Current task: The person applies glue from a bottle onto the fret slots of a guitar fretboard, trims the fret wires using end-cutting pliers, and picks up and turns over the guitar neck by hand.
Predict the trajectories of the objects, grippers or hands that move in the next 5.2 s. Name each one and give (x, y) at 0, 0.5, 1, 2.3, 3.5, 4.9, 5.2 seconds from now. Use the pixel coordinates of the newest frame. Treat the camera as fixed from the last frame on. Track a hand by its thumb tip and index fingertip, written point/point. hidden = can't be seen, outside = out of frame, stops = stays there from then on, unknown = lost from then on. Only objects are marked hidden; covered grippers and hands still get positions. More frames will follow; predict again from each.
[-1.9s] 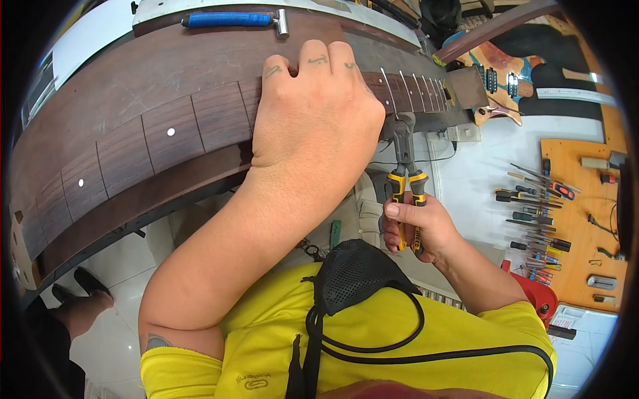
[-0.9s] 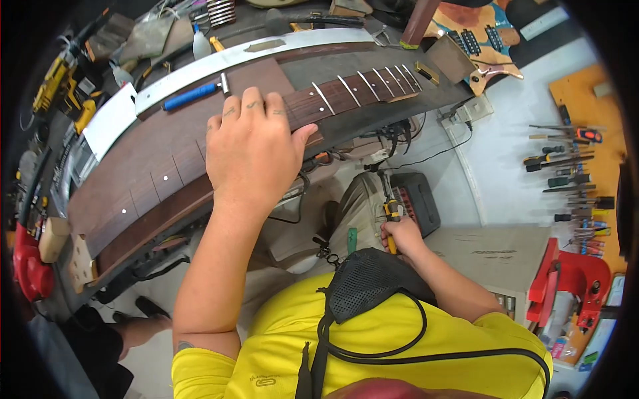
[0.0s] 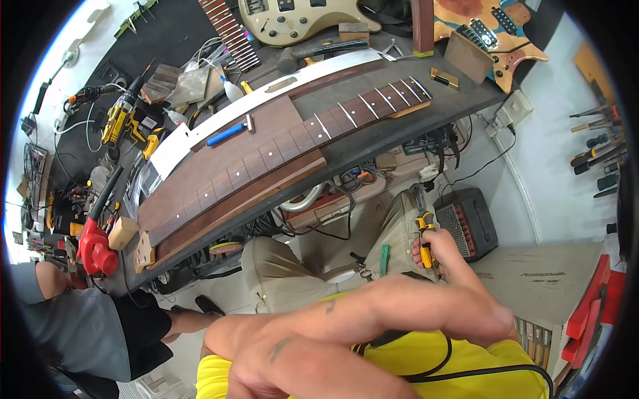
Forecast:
yellow and black end-cutting pliers: (424, 220) (452, 199) (412, 197) (409, 197) (409, 199) (401, 197) (407, 197)
left hand: outside (303, 277)/(291, 258) (287, 278)/(278, 266) unknown
right hand: (422, 236)/(417, 242) (443, 220)/(438, 206) (414, 208)/(402, 200) (413, 202)/(399, 199) (415, 199)/(398, 198) stops

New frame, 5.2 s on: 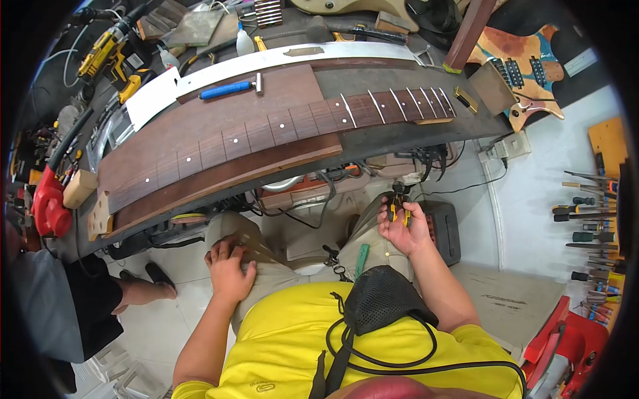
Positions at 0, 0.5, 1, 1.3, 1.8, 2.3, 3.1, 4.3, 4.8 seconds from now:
guitar neck with dark wood fretboard: (268, 131) (268, 131) (283, 128) (260, 134) (180, 50) (94, 30) (322, 79) (301, 105) (280, 110)
yellow and black end-cutting pliers: (398, 202) (402, 204) (413, 206) (411, 205) (422, 216) (425, 220) (425, 219) (410, 203) (409, 207)
left hand: (251, 263)/(246, 249) (282, 221)/(274, 201) (266, 153)/(246, 117) (242, 167)/(225, 110) unknown
right hand: (407, 201)/(386, 198) (410, 203)/(391, 200) (417, 207)/(400, 203) (414, 207)/(399, 202) (418, 221)/(407, 216) (425, 223)/(415, 220) (425, 223)/(414, 218) (413, 206)/(398, 201) (412, 209)/(397, 204)

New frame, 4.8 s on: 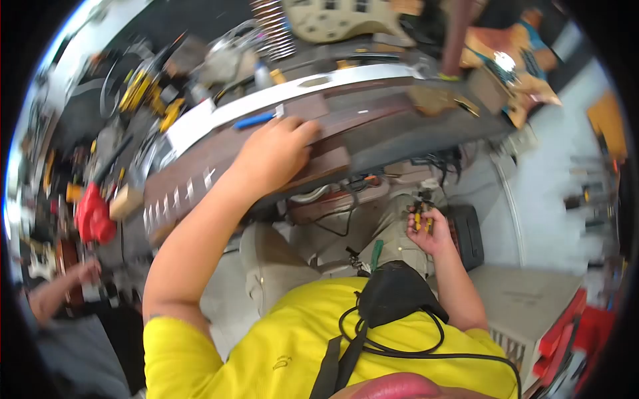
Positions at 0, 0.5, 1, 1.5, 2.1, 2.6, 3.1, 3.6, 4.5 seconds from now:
guitar neck with dark wood fretboard: (300, 135) (285, 148) (265, 155) (265, 155) (265, 155) (270, 163) (265, 162) stops
yellow and black end-cutting pliers: (422, 209) (406, 218) (334, 249) (188, 276) (181, 277) (174, 273) stops
left hand: (303, 149)/(316, 127) (329, 143)/(327, 122) (214, 288)/(222, 276) (183, 281)/(198, 262) (143, 213)/(148, 217) (164, 219)/(166, 209) stops
right hand: (425, 211)/(412, 208) (408, 222)/(400, 210) (324, 276)/(331, 264) (194, 309)/(196, 291) (180, 309)/(182, 302) (170, 304)/(172, 297) (167, 304)/(169, 296) (168, 308)/(168, 284) (170, 308)/(171, 283)

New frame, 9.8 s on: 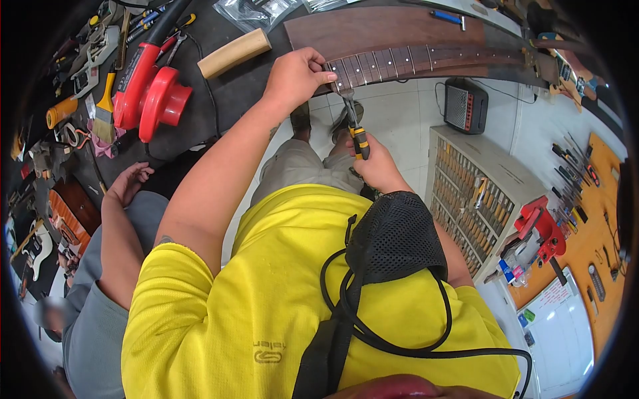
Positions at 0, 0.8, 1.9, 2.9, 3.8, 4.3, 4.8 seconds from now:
yellow and black end-cutting pliers: (356, 130) (352, 131) (384, 170) (347, 130) stops
right hand: (355, 158)/(352, 140) (353, 158)/(350, 129) (387, 189)/(395, 179) (344, 158)/(344, 138) (348, 151)/(351, 138) (333, 147)/(346, 150) (335, 147)/(343, 149)

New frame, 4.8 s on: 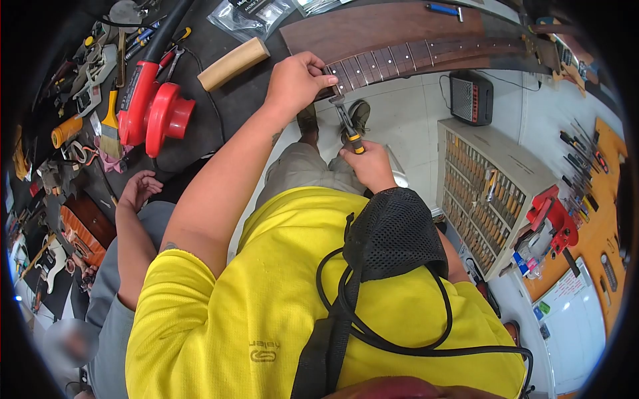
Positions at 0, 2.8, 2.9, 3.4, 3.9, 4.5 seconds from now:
yellow and black end-cutting pliers: (350, 132) (364, 129) stops
right hand: (342, 150)/(350, 150) (364, 152)/(361, 141) (365, 153)/(358, 139) (367, 154)/(365, 124) (372, 155)/(369, 123) (369, 153)/(360, 133)

